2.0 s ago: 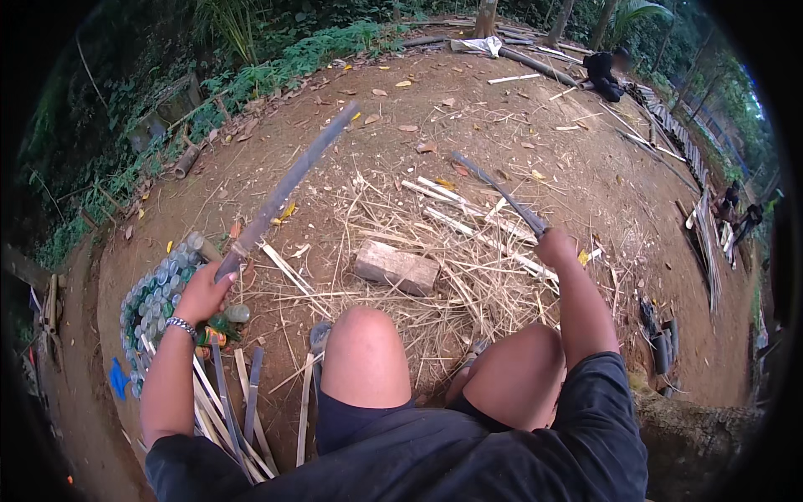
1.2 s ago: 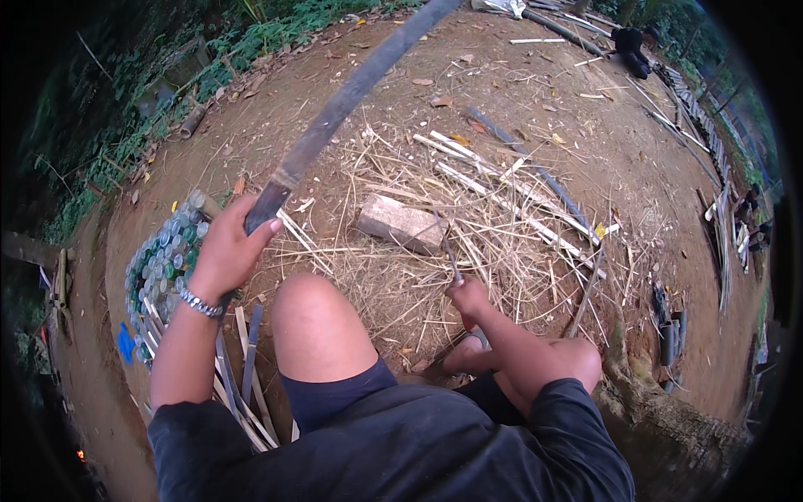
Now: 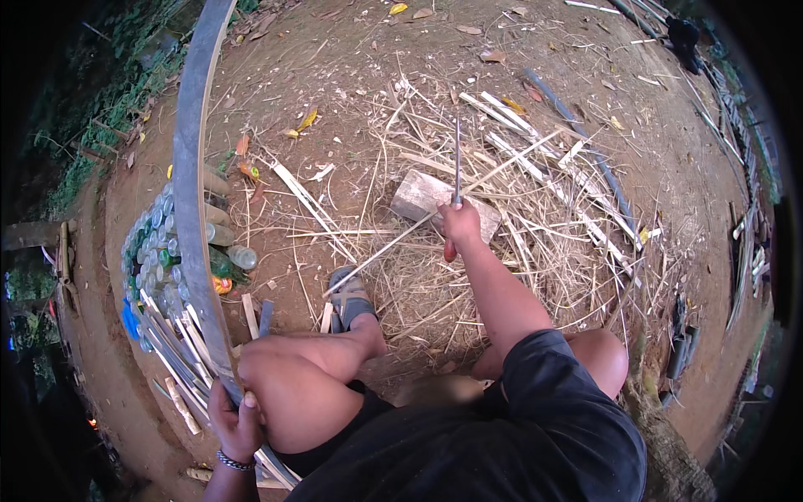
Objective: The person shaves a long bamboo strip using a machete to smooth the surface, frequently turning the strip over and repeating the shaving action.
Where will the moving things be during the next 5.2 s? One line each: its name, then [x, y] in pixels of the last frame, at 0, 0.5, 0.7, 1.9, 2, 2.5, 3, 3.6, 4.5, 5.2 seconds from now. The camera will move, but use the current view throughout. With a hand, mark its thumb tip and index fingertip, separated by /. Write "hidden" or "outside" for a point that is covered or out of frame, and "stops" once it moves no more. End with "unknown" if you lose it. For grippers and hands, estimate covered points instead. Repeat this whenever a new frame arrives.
long bamboo strip with dark outer skin: [191, 213] [220, 248] [224, 242] [184, 192] [180, 174] [241, 171] [368, 272] [444, 276] [678, 238] [282, 410]
machete with reddish handle: [457, 173] [530, 149] [523, 215] [319, 290] [326, 293] [415, 215] [585, 181] [606, 257] hidden [355, 243]
thin pale bamboo sliver: [437, 211] [437, 211] [437, 211] [329, 315] [327, 319] hidden hidden hidden hidden hidden
left hand: [249, 395]/[241, 385] [262, 400]/[260, 391] [263, 398]/[260, 385] [263, 407]/[255, 399] [259, 406]/[250, 396] [268, 383]/[260, 372] [336, 379]/[319, 353] [413, 309]/[436, 278] unknown
right hand: [438, 208]/[448, 203] [488, 220]/[496, 212] [479, 247]/[485, 249] [360, 292]/[357, 288] [360, 295]/[357, 290] [449, 248]/[449, 244] [554, 233]/[560, 231] [594, 233]/[582, 234] [634, 148]/[641, 134] [399, 331]/[412, 312]

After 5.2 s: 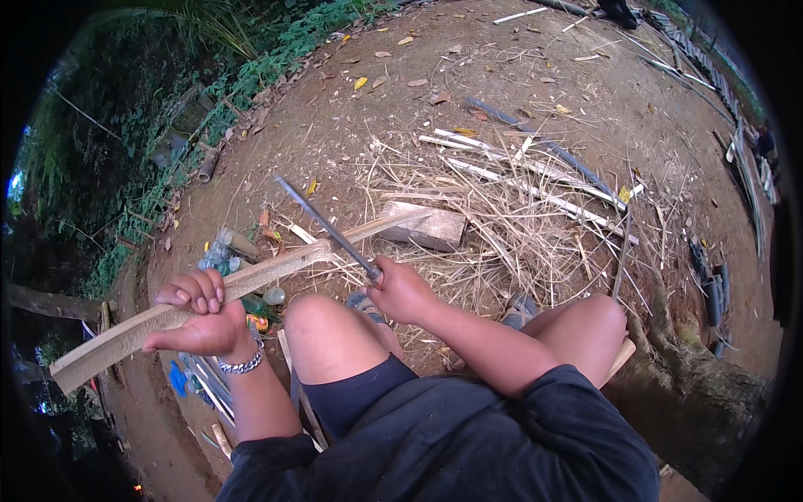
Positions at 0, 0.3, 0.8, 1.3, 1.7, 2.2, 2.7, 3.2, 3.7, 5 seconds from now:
long bamboo strip with dark outer skin: [270, 270] [292, 283] [299, 279] [300, 268] [296, 267] [296, 267] [302, 268] [305, 285] [300, 286] [306, 254]
machete with reddish handle: [333, 232] [386, 238] [369, 236] [398, 226] [386, 230] [450, 235] [421, 226] [341, 264] [338, 262] [398, 232]
left hand: [141, 357]/[182, 299] [159, 389]/[196, 336] [161, 392]/[197, 342] [147, 374]/[182, 328] [136, 358]/[171, 319] [142, 358]/[176, 326] [153, 374]/[183, 321] [171, 389]/[202, 342] [168, 385]/[205, 342] [134, 318]/[172, 304]
right hand: [374, 290]/[383, 278] [405, 287]/[408, 277] [414, 281]/[416, 275] [421, 275]/[424, 267] [421, 270]/[423, 263] [454, 260]/[458, 258] [432, 268]/[436, 264] [392, 310]/[392, 296] [398, 307]/[399, 294] [431, 273]/[433, 267]

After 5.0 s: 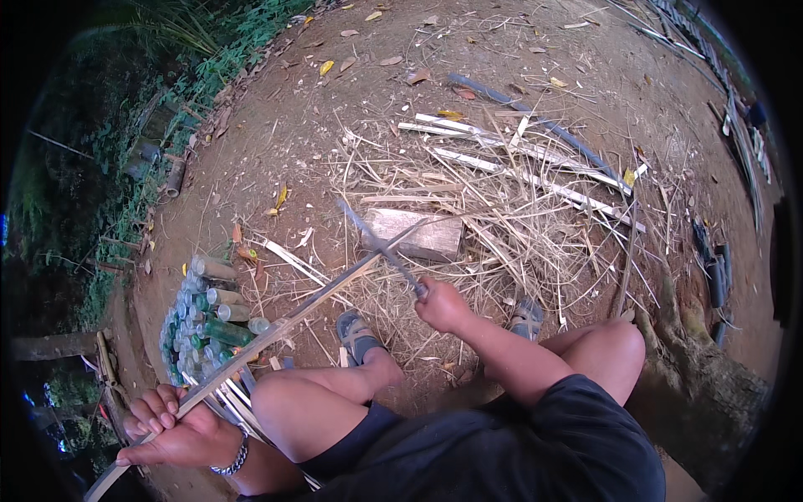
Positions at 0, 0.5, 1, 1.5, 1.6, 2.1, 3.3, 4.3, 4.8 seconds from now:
long bamboo strip with dark outer skin: [276, 330] [281, 328] [252, 341] [262, 375] [262, 378] [266, 374] [277, 330] [269, 349] [274, 350]
machete with reddish handle: [385, 251] [451, 248] [463, 227] [321, 313] [313, 312] [369, 276] [380, 261] [410, 256] [405, 260]
left hand: [119, 458]/[147, 430] [124, 461]/[147, 425] [129, 452]/[121, 385] [150, 476]/[162, 439] [153, 479]/[163, 441] [148, 481]/[161, 443] [119, 449]/[134, 415] [137, 448]/[147, 416] [133, 438]/[167, 429]
right hand: [427, 297]/[430, 289] [458, 288]/[463, 287] [463, 277]/[469, 270] [383, 362]/[382, 346] [381, 365]/[381, 348] [412, 336]/[416, 325] [435, 300]/[432, 289] [432, 306]/[435, 299] [432, 313]/[432, 302]

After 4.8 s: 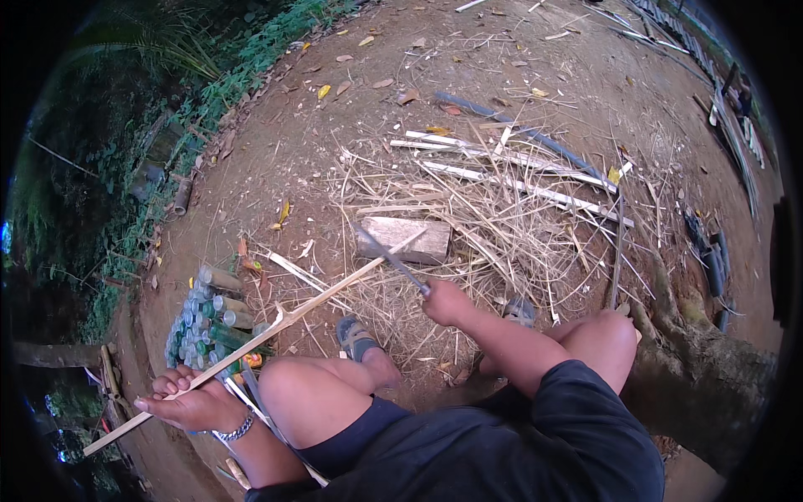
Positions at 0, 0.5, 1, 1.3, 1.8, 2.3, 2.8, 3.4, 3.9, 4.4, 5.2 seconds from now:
long bamboo strip with dark outer skin: [274, 330] [272, 316] [269, 312] [268, 332] [270, 329] [277, 337] [279, 341] [282, 337] [283, 335] [282, 330] [260, 344]
machete with reddish handle: [394, 261] [390, 258] [451, 244] [397, 258] [427, 253] [387, 259] [428, 255] [370, 270] [359, 290] [434, 259] [433, 229]
left hand: [135, 403]/[169, 398] [121, 381]/[151, 377] [129, 376]/[153, 369] [144, 401]/[162, 388] [145, 391]/[168, 386] [155, 410]/[174, 398] [159, 425]/[177, 408] [153, 425]/[171, 406] [155, 425]/[174, 405] [151, 420]/[170, 401] [148, 426]/[157, 401]
right hand: [421, 309]/[421, 300] [434, 290]/[435, 283] [457, 282]/[459, 280] [423, 295]/[426, 290] [442, 286]/[446, 280] [415, 299]/[417, 293] [448, 297]/[450, 292] [424, 298]/[425, 291] [419, 305]/[418, 299] [450, 293]/[453, 291] [411, 251]/[412, 259]

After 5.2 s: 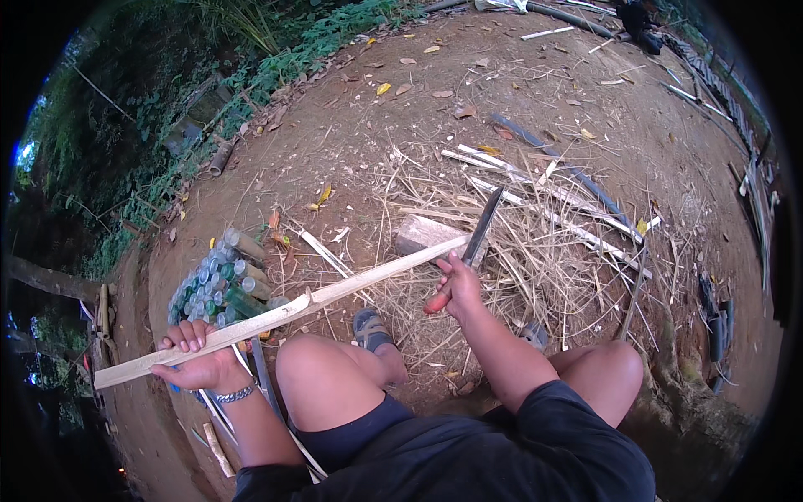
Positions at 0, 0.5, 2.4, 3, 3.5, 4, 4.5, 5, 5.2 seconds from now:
long bamboo strip with dark outer skin: [291, 310] [432, 188] [208, 215] [208, 395] [242, 358] [239, 272] [238, 252] [285, 369] [275, 380]
machete with reddish handle: [476, 238] [606, 124] [487, 198] [402, 261] [390, 262] [466, 290] [437, 253] [422, 264] [337, 278]
left hand: [146, 368]/[166, 343] [316, 286]/[319, 278] unknown
right hand: [451, 255]/[449, 262] [538, 131]/[539, 133] [489, 290]/[502, 280] [417, 340]/[438, 320] [415, 345]/[423, 326] [460, 327]/[469, 324] [441, 318]/[450, 309] [420, 319]/[427, 306] [389, 350]/[389, 330]

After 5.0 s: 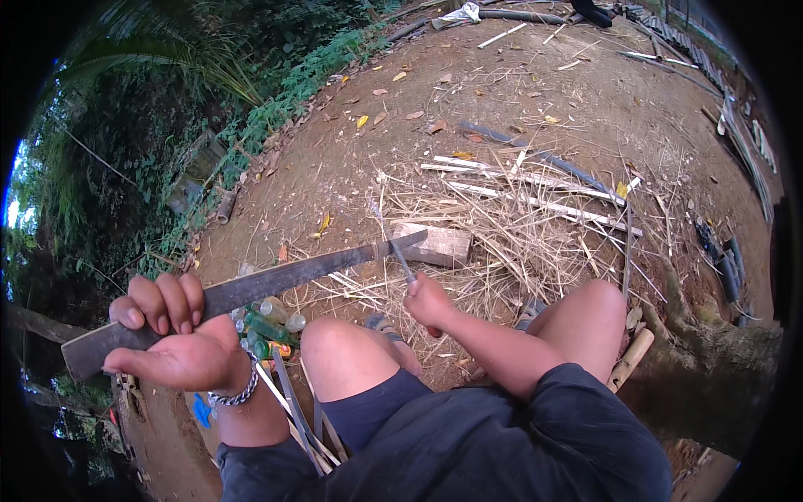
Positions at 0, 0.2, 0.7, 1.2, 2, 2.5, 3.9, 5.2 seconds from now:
long bamboo strip with dark outer skin: [276, 279] [272, 301] [278, 313] [281, 305] [276, 293] [273, 299] [279, 320] [292, 295]
machete with reddish handle: [398, 251] [329, 272] [361, 258] [372, 254] [362, 263] [366, 260] [330, 273] [358, 255]
left hand: [101, 373]/[137, 315] [116, 421]/[139, 363] [132, 431]/[150, 382] [126, 421]/[146, 373] [112, 394]/[132, 347] [125, 413]/[133, 351] [131, 417]/[163, 374] [125, 391]/[162, 370]
right hand: [405, 298]/[410, 287] [381, 327]/[379, 310] [394, 316]/[396, 302] [388, 314]/[392, 303] [391, 323]/[392, 309] [394, 320]/[398, 309] [377, 328]/[380, 317] [393, 293]/[400, 287]

